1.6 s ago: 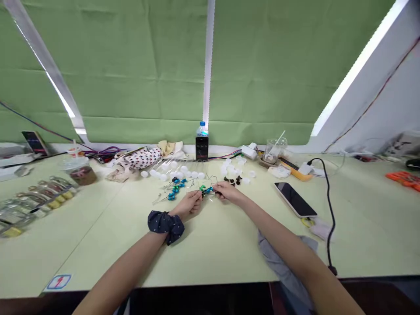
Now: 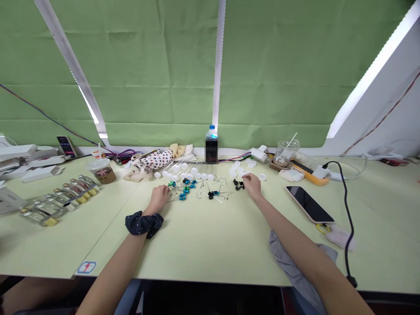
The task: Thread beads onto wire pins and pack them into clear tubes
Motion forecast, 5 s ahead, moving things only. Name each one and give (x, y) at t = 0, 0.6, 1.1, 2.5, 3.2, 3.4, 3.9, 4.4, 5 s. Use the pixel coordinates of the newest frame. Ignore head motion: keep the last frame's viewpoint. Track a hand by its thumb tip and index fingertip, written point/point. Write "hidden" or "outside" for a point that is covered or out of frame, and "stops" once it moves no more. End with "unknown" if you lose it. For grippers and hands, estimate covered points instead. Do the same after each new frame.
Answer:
blue bead on wire pin: (216, 193) hidden hidden (214, 202) stops
left hand: (168, 188)/(170, 191) (170, 187)/(169, 181) (209, 196)/(214, 188) (212, 201)/(209, 207) stops

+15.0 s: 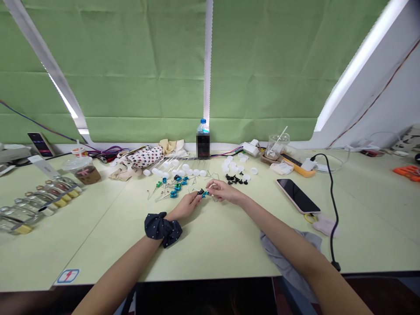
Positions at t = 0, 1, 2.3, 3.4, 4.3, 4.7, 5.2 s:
blue bead on wire pin: (205, 194) (205, 195) (203, 193) (187, 180) (174, 195) stops
black bead cap: (201, 192) (200, 192) (198, 190) (183, 180) (169, 197) (169, 198) (165, 197)
black bead cap: hidden hidden (209, 190) (226, 217) (231, 184) (232, 179) hidden
left hand: (202, 196)/(200, 203) (202, 195)/(200, 203) (201, 193)/(199, 201) (187, 183)/(189, 190) (171, 200)/(168, 206) (171, 202)/(168, 207) (167, 199)/(165, 203)
right hand: (207, 190)/(209, 191) (207, 193)/(208, 190) (211, 194)/(206, 192) (220, 222)/(221, 211) (233, 189)/(231, 189) (235, 184)/(233, 185) (216, 195)/(217, 197)

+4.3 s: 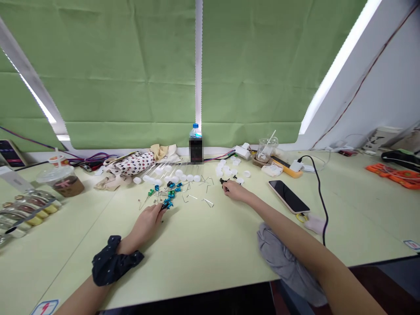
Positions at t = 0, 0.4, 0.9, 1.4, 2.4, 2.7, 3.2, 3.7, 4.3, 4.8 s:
black bead cap: (163, 207) (163, 208) (159, 207) (158, 199) (194, 203) (194, 204) (193, 203) (194, 205) (194, 206) (197, 208)
thin wire pin: (209, 202) (209, 202) (207, 201) (211, 194) (199, 207) (198, 209) (197, 210) (196, 213) (193, 219) hidden
left hand: (165, 210)/(162, 216) (165, 211)/(162, 217) (160, 209)/(159, 213) (159, 204)/(160, 206) (194, 211)/(196, 203) (196, 213)/(195, 205) (195, 211)/(193, 203) (194, 212)/(193, 209) (195, 211)/(194, 207) (198, 214)/(195, 203)
right hand: (228, 193)/(226, 193) (229, 188)/(227, 189) (211, 201)/(212, 202) (213, 197)/(211, 198) (199, 208)/(198, 210) (199, 210)/(198, 212) (200, 209)/(198, 212) (199, 214)/(198, 215) (201, 210)/(198, 218) (200, 214)/(201, 213)

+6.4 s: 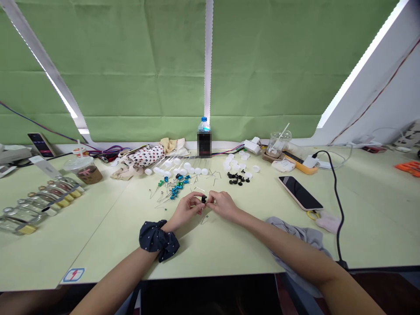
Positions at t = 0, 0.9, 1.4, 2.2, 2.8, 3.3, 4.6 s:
blue bead on wire pin: (174, 194) (174, 194) (174, 194) hidden hidden (175, 192) (196, 198)
left hand: (205, 205)/(206, 197) (205, 205)/(205, 198) (202, 203)/(202, 199) (175, 196)/(180, 193) (180, 203)/(182, 200) (176, 198)/(176, 195) (197, 203)/(199, 204)

